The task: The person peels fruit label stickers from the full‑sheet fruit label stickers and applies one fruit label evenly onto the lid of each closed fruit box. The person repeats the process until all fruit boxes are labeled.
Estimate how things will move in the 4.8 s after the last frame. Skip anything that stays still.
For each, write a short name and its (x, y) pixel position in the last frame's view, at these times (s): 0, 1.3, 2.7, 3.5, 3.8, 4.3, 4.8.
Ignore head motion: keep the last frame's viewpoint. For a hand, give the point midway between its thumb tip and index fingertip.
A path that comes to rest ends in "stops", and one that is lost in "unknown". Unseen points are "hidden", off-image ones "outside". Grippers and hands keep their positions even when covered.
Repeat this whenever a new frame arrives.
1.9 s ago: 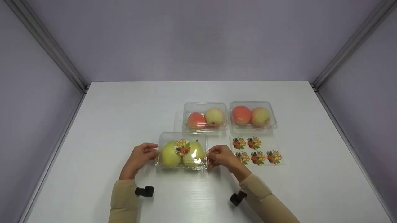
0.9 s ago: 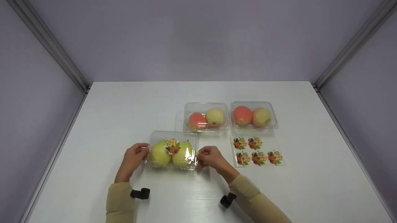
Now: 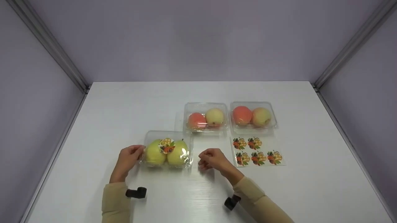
clear plastic box of two green pears with fruit label: (167, 149) (158, 146) (156, 138) (156, 138) stops
left hand: (145, 146) (136, 143) (132, 139) (132, 146) (133, 146) (132, 144) (132, 141)
right hand: (200, 156) (202, 161) (206, 159) (207, 153) (208, 152) stops

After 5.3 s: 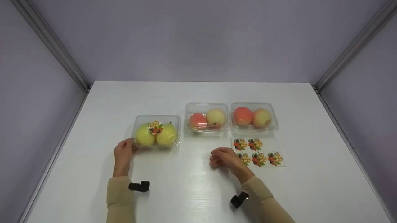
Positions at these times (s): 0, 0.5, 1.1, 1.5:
clear plastic box of two green pears with fruit label: (156, 131) (157, 128) (157, 124) (157, 120)
left hand: (133, 138) (134, 134) (135, 130) (135, 127)

